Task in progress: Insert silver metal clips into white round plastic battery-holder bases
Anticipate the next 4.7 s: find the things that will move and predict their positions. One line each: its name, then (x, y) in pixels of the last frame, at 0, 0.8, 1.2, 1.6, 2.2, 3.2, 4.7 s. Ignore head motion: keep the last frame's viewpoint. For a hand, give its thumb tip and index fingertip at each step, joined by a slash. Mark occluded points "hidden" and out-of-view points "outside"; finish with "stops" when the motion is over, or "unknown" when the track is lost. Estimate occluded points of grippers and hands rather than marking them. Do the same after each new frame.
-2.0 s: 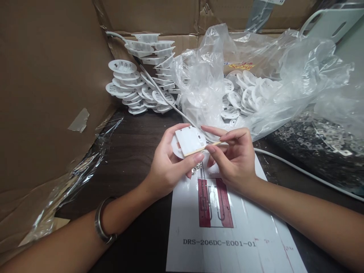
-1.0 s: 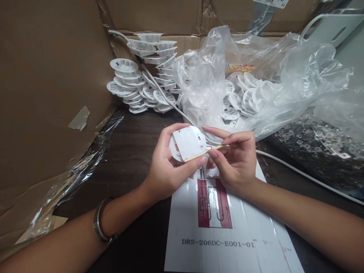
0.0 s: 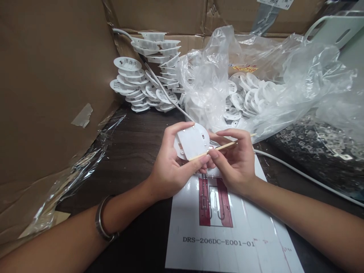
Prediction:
white round plastic battery-holder base: (192, 142) (194, 142) (195, 143) (195, 144) (193, 144) hidden (127, 59)
thin wooden stick: (222, 147) (222, 149) (221, 149) (223, 144) (221, 145) (215, 154) (231, 151)
left hand: (212, 157)/(192, 127) (210, 164)/(199, 129) (210, 161)/(202, 130) (210, 160)/(198, 129) (207, 155)/(198, 131) unknown
right hand: (208, 154)/(218, 140) (211, 154)/(217, 155) (209, 153)/(217, 154) (215, 143)/(219, 148) (206, 148)/(212, 150) (214, 139)/(211, 154) (232, 130)/(225, 156)

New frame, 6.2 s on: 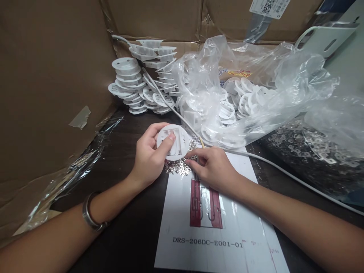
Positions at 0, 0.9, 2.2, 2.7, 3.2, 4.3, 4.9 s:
white round plastic battery-holder base: (173, 142) (173, 139) (182, 157) (182, 160) (182, 163) (182, 166) (182, 169)
thin wooden stick: (203, 147) (210, 151) (214, 156) (213, 155) (213, 155) (211, 153) (208, 158)
small silver metal clip: hidden (192, 145) (191, 147) (191, 152) (189, 155) stops
left hand: (176, 135)/(174, 129) (179, 138)/(173, 130) (187, 151)/(190, 148) (188, 156)/(193, 151) (190, 159)/(195, 157) (191, 159)/(195, 157) (192, 162)/(197, 162)
right hand: (188, 161)/(184, 161) (195, 146)/(195, 148) (194, 151)/(190, 150) (192, 154)/(194, 156) (191, 157)/(194, 159) (190, 157)/(195, 155) (189, 159)/(196, 159)

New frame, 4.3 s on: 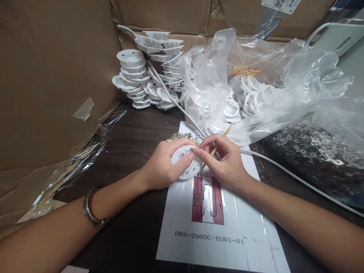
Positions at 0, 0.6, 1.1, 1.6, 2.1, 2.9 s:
thin wooden stick: (216, 149) (212, 154) (222, 140) (220, 141) (222, 140) (218, 142)
left hand: (195, 154)/(199, 153) (197, 157)/(201, 158) (199, 156)/(201, 156) (198, 158)/(199, 158) (201, 157)/(199, 159) (201, 163)/(201, 160)
right hand: (194, 152)/(199, 151) (194, 154)/(201, 155) (213, 142)/(218, 135) (209, 144)/(217, 139) (213, 142)/(218, 139) (206, 146)/(214, 144)

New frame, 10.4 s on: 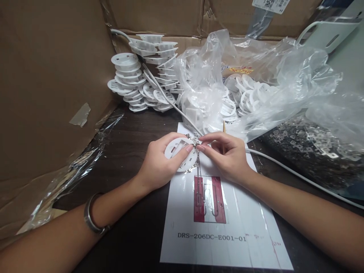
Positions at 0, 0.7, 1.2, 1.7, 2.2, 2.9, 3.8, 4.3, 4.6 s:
left hand: (193, 147)/(190, 145) (191, 146)/(189, 143) (191, 147)/(189, 144) (188, 143)/(189, 143) (187, 142)/(189, 143) (182, 139)/(189, 144) (194, 151)/(193, 147) (193, 147)/(192, 144) (194, 147)/(194, 144)
right hand: (198, 147)/(198, 142) (198, 146)/(198, 145) (198, 146)/(193, 144) (200, 148)/(199, 143) (201, 147)/(200, 143) (200, 146)/(199, 143) (200, 149)/(193, 150) (195, 151)/(193, 143) (196, 150)/(192, 143)

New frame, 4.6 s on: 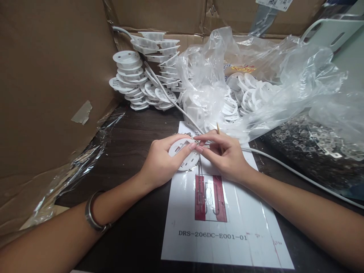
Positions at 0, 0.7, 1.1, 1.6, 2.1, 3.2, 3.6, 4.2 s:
thin wooden stick: (221, 140) (225, 140) (226, 143) (225, 144) (219, 152) (235, 145) (231, 142) (228, 142)
left hand: (196, 145)/(195, 142) (189, 140)/(190, 141) (196, 152)/(193, 143) (195, 148)/(195, 144) (192, 143)/(193, 142) (188, 143)/(189, 140) (190, 145)/(192, 142) (189, 146)/(192, 143)
right hand: (198, 148)/(193, 141) (202, 145)/(198, 143) (204, 147)/(200, 146) (201, 149)/(199, 148) (211, 144)/(209, 128) (207, 144)/(206, 143) (203, 145)/(200, 144) (201, 145)/(197, 145)

